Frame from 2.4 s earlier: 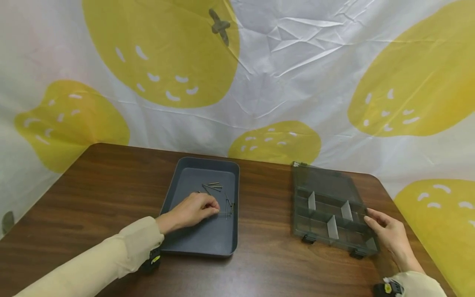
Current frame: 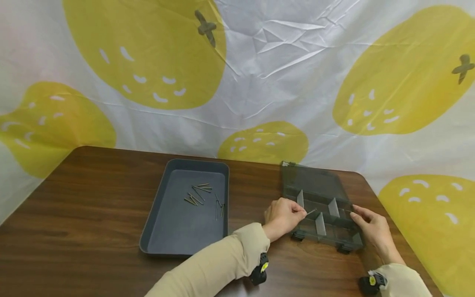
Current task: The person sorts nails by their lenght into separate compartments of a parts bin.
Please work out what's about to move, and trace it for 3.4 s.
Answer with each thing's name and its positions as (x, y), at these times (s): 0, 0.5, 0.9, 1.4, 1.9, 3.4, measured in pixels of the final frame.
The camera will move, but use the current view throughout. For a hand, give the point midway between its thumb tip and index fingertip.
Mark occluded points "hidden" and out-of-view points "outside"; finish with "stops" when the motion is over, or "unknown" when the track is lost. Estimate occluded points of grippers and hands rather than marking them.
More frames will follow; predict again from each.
left hand: (305, 210) (306, 213) (308, 215) (308, 215) (300, 214) (220, 210)

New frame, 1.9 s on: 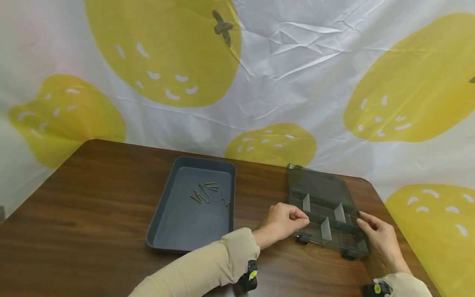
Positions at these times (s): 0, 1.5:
left hand: (307, 217) (226, 210)

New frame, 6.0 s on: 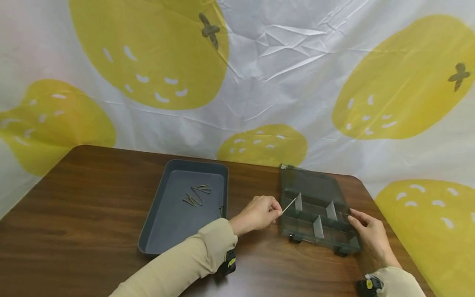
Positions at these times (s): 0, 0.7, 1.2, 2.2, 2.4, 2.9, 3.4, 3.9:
long silver nail: hidden (304, 214) (307, 217) (309, 224) (309, 224) hidden hidden hidden

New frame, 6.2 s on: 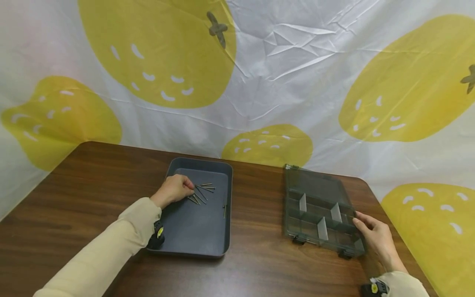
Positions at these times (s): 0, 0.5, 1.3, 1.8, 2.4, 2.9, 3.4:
long silver nail: (201, 193) (201, 193) (205, 194) (206, 192) (206, 191) (211, 185) (229, 183)
left hand: (198, 188) (199, 188) (200, 190) (200, 189) (203, 190) (207, 186) (222, 185)

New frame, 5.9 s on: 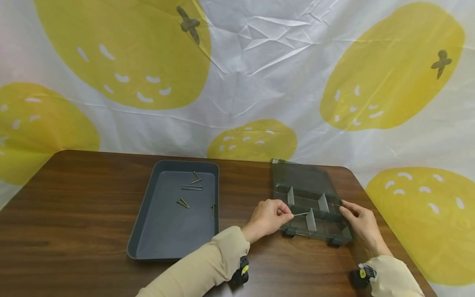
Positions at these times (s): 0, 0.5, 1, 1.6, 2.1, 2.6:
long silver nail: (300, 214) (300, 218) hidden hidden hidden (283, 218)
left hand: (291, 212) (292, 214) (292, 216) (291, 217) (288, 215) (268, 203)

